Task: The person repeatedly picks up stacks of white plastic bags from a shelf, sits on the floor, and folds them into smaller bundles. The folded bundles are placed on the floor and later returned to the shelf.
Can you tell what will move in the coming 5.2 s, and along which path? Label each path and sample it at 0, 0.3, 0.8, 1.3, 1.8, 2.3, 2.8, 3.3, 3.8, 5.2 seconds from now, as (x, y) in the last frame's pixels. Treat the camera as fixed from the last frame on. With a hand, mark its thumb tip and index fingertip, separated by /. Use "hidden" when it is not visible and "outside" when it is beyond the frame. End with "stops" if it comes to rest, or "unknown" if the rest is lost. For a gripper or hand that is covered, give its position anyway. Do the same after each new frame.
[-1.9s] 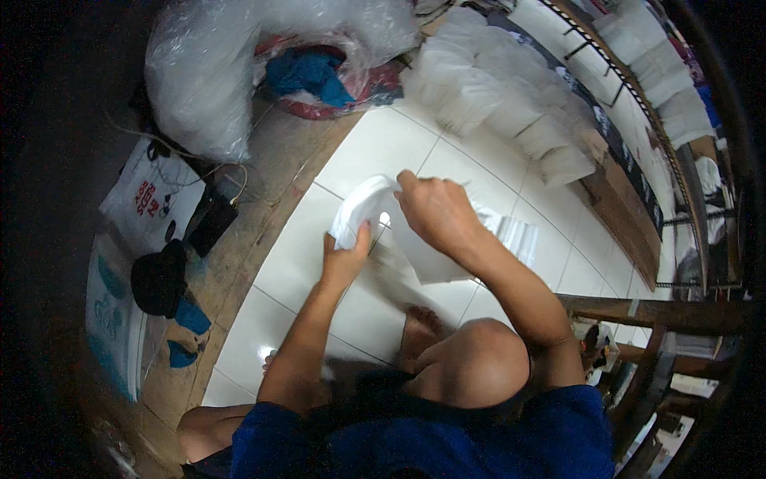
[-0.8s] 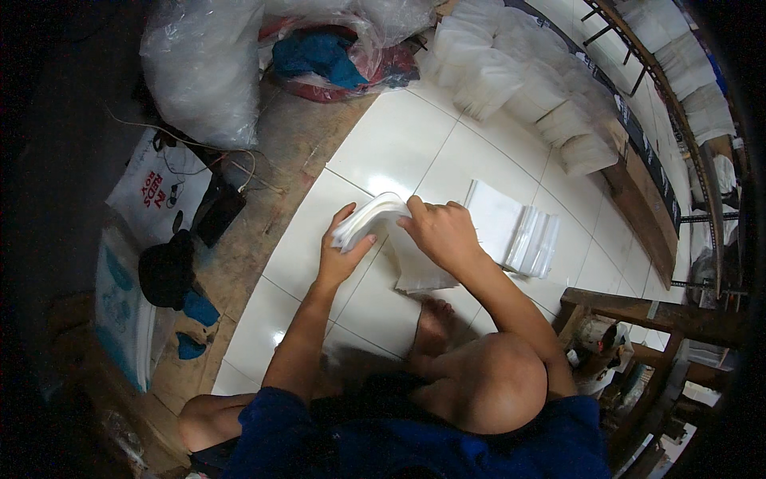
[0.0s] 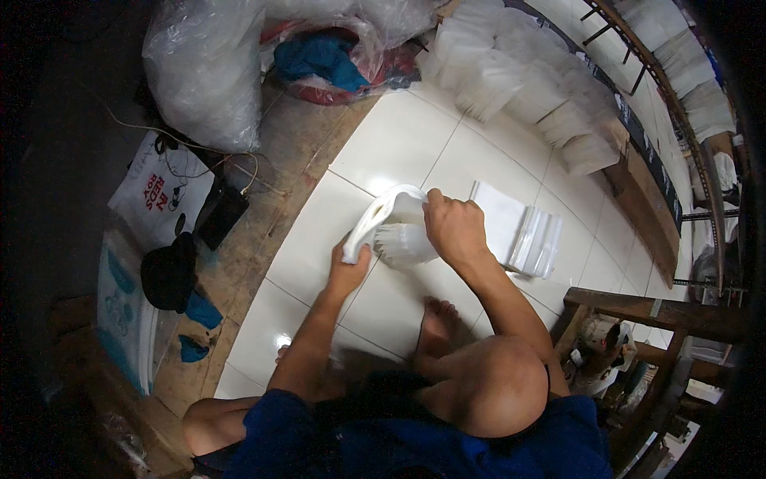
stack of white plastic bags: (393, 213) (392, 204) (374, 213) (436, 205) (369, 208) (392, 205) (491, 282) (505, 312) (502, 298) (495, 280)
left hand: (368, 245)/(363, 234) (386, 242)/(363, 214) (377, 237)/(361, 212) (383, 236)/(365, 216) (361, 224)/(362, 227) (352, 210)/(350, 213) (461, 243)/(452, 242) (481, 293)/(473, 291) (473, 289)/(466, 291) (474, 307)/(478, 299)
right hand: (435, 211)/(437, 207) (403, 218)/(428, 165) (372, 194)/(395, 142) (325, 232)/(334, 172) (357, 183)/(375, 126) (434, 206)/(431, 198) (532, 274)/(535, 267) (530, 298)/(532, 293) (498, 318)/(504, 311) (484, 289)/(485, 284)

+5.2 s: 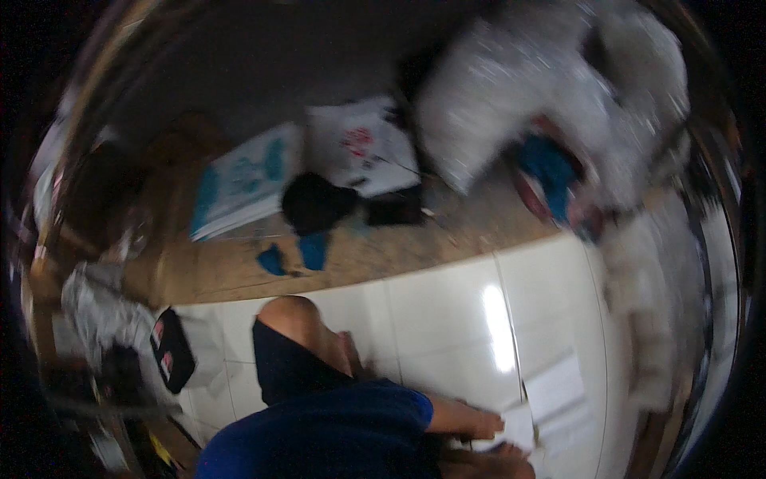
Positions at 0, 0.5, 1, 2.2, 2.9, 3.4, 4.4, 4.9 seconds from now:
stack of white plastic bags: hidden hidden (61, 109) (88, 119) (77, 148) (104, 30) (521, 312) (515, 337)
left hand: (482, 434)/(489, 432) (416, 327)/(433, 307) (41, 192)/(41, 186) (74, 187)/(75, 179) (44, 189)/(41, 183) unknown
right hand: (502, 428)/(506, 426) (533, 364)/(535, 353) (75, 54)/(101, 9) (80, 177)/(82, 176) (47, 169)/(43, 168) unknown

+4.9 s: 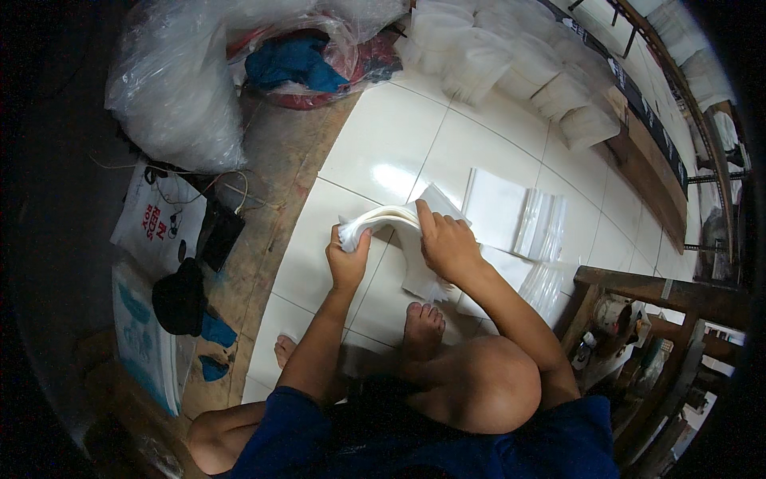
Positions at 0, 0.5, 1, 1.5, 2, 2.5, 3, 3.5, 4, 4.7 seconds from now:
stack of white plastic bags: (401, 228) (376, 214) (389, 205) (393, 201) (400, 197) (404, 211) (394, 212) (391, 201) (394, 197) (400, 206)
left hand: (367, 233)/(349, 223) (348, 226)/(347, 220) (370, 213)/(364, 199) (363, 212)/(352, 183) (372, 204)/(369, 202) (398, 246)/(380, 212) (375, 223)/(371, 219) (379, 230)/(360, 210) (381, 226)/(355, 192) (400, 235)/(379, 208)
right hand: (426, 238)/(425, 207) (414, 218)/(416, 210) (408, 224)/(422, 188) (439, 208)/(446, 200) (441, 199)/(442, 187) (426, 214)/(444, 186) (430, 218)/(440, 195) (430, 212)/(434, 193) (428, 207)/(433, 196) (412, 208)/(432, 170)

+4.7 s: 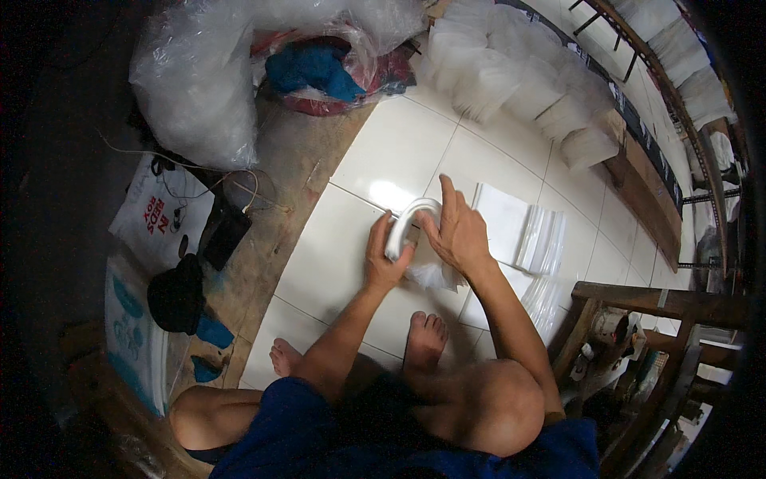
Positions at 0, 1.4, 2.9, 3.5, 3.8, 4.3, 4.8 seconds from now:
stack of white plastic bags: (414, 213) (453, 227) (416, 204) (415, 209) (412, 207) (403, 208) (431, 212)
left hand: (410, 244)/(391, 215) (392, 233)/(383, 217) (394, 222)/(392, 218) (398, 232)/(392, 216) (390, 227)/(389, 222) (388, 226)/(383, 219) (390, 187)/(400, 172)
right hand: (426, 216)/(446, 181) (351, 212)/(365, 165) (447, 224)/(451, 215) (419, 226)/(450, 185) (410, 217)/(441, 173) (410, 229)/(427, 185) (499, 217)/(477, 208)

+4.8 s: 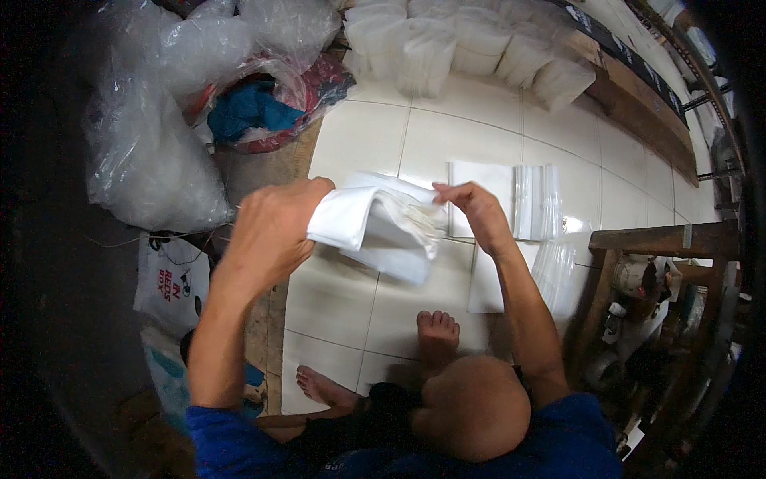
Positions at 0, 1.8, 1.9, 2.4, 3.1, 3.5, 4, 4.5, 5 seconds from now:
stack of white plastic bags: (381, 223) (370, 152) (371, 152) (369, 151) (361, 158) (358, 160) (357, 155) (353, 135) (318, 76)
left hand: (321, 217)/(326, 200) (337, 170)/(341, 175) (333, 167)/(331, 168) (360, 204)/(341, 171) (358, 204)/(337, 175) (345, 195)/(317, 176) (342, 170)/(338, 176) (326, 114)/(331, 119) (276, 26)/(284, 39)
right hand: (467, 201)/(443, 197) (353, 180)/(346, 169) (357, 183)/(353, 175) (331, 184)/(332, 165) (352, 159)/(358, 132) (355, 156)/(357, 131) (356, 155)/(356, 131) (367, 110)/(353, 118) (373, 147)/(385, 102)

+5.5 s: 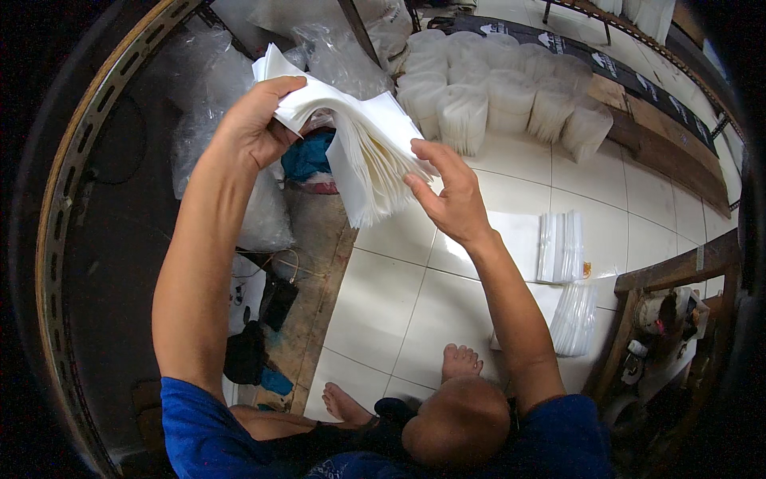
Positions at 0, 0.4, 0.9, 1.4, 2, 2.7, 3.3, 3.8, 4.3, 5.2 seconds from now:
stack of white plastic bags: (353, 132) (350, 123) (344, 116) (344, 101) (331, 114) (334, 116) (334, 124) (334, 119) (326, 164) (339, 262)
left hand: (305, 74)/(310, 83) (284, 69)/(289, 76) (284, 66)/(289, 74) (283, 58)/(287, 66) (275, 70)/(279, 78) (281, 69)/(290, 75) (294, 82)/(305, 85) (290, 76)/(295, 86) (306, 126)/(306, 133) (296, 272)/(297, 255)
right hand: (414, 175)/(418, 146) (425, 160)/(432, 138) (344, 208)/(364, 153) (365, 185)/(382, 153) (359, 172)/(386, 110) (356, 149)/(367, 124) (372, 156)/(386, 124) (381, 155)/(389, 138) (389, 221)/(390, 176) (409, 280)/(401, 271)

